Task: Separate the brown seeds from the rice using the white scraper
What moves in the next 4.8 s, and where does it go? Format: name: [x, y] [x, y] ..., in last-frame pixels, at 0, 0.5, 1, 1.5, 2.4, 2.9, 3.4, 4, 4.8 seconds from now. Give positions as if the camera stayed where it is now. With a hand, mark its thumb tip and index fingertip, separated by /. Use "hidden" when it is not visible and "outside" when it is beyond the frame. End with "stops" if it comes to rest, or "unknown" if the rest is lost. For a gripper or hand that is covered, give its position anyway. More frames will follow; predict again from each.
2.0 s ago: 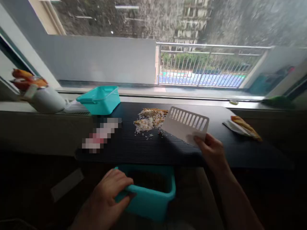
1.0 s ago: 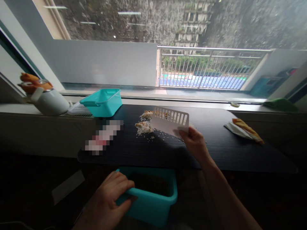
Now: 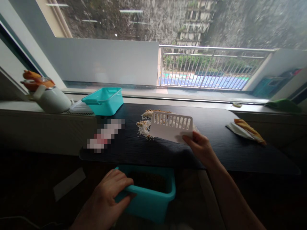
white slotted scraper: [171, 127] [170, 130] [173, 133] [171, 138] [176, 120] [180, 129] [205, 149] [182, 134] [178, 133]
teal plastic tub with brown seeds: [147, 192] [145, 191] [145, 191] [144, 191] [147, 191] [149, 192] [157, 194] [155, 195] [150, 193]
left hand: [128, 191]/[134, 186] [127, 191]/[133, 187] [128, 190]/[133, 186] [128, 190]/[132, 186] [130, 190]/[136, 187] [131, 190]/[137, 188] [137, 192]/[143, 192] [136, 194]/[142, 191] [132, 199]/[140, 190]
right hand: [183, 135]/[180, 134] [182, 138]/[179, 135] [187, 142]/[184, 138] [186, 148]/[182, 144] [184, 128]/[183, 125] [191, 140]/[189, 135] [219, 160]/[216, 155] [194, 146]/[191, 142] [190, 143]/[188, 138]

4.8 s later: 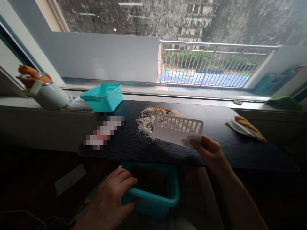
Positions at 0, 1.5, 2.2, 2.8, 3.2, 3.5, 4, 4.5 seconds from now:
white slotted scraper: [177, 130] [138, 147] [183, 126] [184, 124] [182, 133] [187, 126] [177, 116] [176, 117]
teal plastic tub with brown seeds: [150, 188] [108, 188] [143, 186] [149, 187] stops
left hand: [132, 195]/[139, 186] [91, 198]/[87, 204] [126, 188]/[126, 193] [130, 190]/[132, 194] [132, 189]/[133, 193] [131, 191]/[131, 195] [129, 190]/[131, 193] [128, 190]/[130, 194]
right hand: [190, 139]/[187, 135] [156, 154]/[149, 151] [191, 139]/[189, 136] [193, 135]/[191, 134] [193, 146]/[190, 141] [199, 139]/[197, 136] [187, 124]/[186, 122] [186, 123]/[185, 122]

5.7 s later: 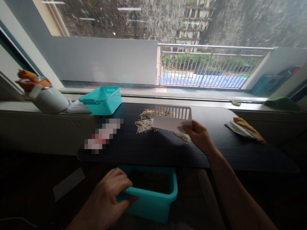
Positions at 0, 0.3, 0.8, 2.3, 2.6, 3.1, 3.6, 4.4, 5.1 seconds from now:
white slotted scraper: [173, 119] [171, 117] [173, 124] [165, 124] [175, 118] [178, 115] [180, 117] [143, 117] [147, 133]
teal plastic tub with brown seeds: [147, 192] [147, 191] [146, 191] [133, 191] [140, 190] [143, 191] [144, 191] stops
left hand: [126, 194]/[129, 197] [126, 193]/[129, 197] [125, 192]/[127, 195] [111, 192]/[113, 196] [120, 191]/[121, 195] [120, 194]/[124, 196] [119, 195]/[124, 197] [123, 194]/[124, 197] [126, 193]/[124, 198]
right hand: [183, 126]/[182, 123] [182, 125]/[181, 122] [185, 132]/[183, 128] [172, 134]/[171, 133] [181, 129]/[181, 126] [183, 124]/[183, 122] [187, 126]/[186, 124] [160, 120]/[154, 117] [164, 134]/[155, 133]

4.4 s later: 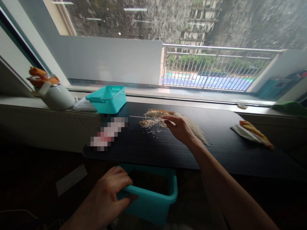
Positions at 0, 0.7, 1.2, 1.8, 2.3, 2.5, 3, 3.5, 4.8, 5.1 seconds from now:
white slotted scraper: [148, 118] [152, 133] [174, 125] [181, 124] [181, 129] [179, 128] [171, 130] [155, 142] [178, 129] [180, 134]
teal plastic tub with brown seeds: [148, 192] [149, 192] [150, 193] [151, 193] [150, 192] [149, 192] [143, 191] [136, 191] [145, 191] [146, 191]
left hand: [126, 194]/[128, 197] [129, 193]/[128, 197] [130, 193]/[131, 195] [129, 193]/[133, 196] [129, 193]/[132, 195] [128, 193]/[132, 195] [124, 193]/[125, 195] [120, 192]/[118, 193] [125, 193]/[127, 195] [126, 192]/[129, 194]
right hand: [165, 120]/[159, 118] [169, 135]/[160, 134] [188, 133]/[183, 129] [192, 134]/[190, 132] [191, 138]/[188, 135] [190, 138]/[188, 135] [183, 140]/[180, 137] [171, 152]/[167, 150] [188, 139]/[186, 137] [192, 145]/[190, 140]

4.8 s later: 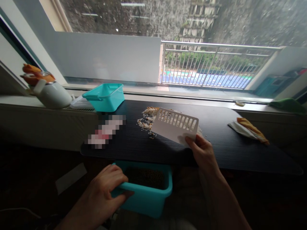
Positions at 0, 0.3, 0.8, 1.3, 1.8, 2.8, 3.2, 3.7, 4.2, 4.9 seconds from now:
white slotted scraper: [175, 127] [178, 131] [184, 147] [177, 134] [164, 154] [172, 124] [172, 125] [174, 124] [167, 127] [156, 134]
teal plastic tub with brown seeds: [143, 187] [144, 187] [146, 188] [147, 189] [143, 188] [144, 187] [144, 187] [143, 187] [141, 187] [129, 185]
left hand: [122, 189]/[125, 191] [124, 188]/[127, 190] [127, 188]/[129, 191] [127, 189]/[129, 191] [126, 189]/[126, 192] [123, 189]/[127, 190] [123, 188]/[126, 190] [124, 188]/[127, 189] [121, 188]/[125, 189] [115, 187]/[113, 189]
right hand: [185, 136]/[184, 134] [189, 141]/[187, 137] [199, 160]/[196, 152] [190, 146]/[187, 142] [179, 167]/[175, 162] [181, 135]/[179, 134] [183, 135]/[181, 133] [183, 136]/[182, 134] [178, 139]/[175, 136] [168, 146]/[165, 144]

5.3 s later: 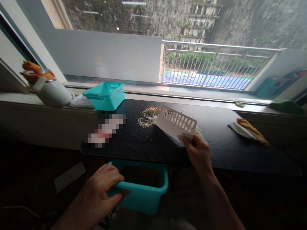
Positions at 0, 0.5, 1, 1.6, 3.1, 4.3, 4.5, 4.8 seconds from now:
white slotted scraper: [176, 125] [181, 119] [176, 122] [179, 125] [179, 120] [173, 120] [168, 119] [171, 119]
teal plastic tub with brown seeds: [139, 185] [144, 186] stops
left hand: [120, 187]/[122, 190] [124, 187]/[127, 189] [123, 187]/[127, 189] [121, 188]/[126, 188] [128, 185]/[128, 189] [126, 186]/[128, 188] stops
right hand: [183, 136]/[182, 139] [187, 131]/[186, 130] [185, 134]/[184, 132] [188, 135]/[187, 134] [186, 133]/[185, 137] [183, 131]/[181, 130] [179, 129]/[177, 129] [181, 129]/[179, 127]

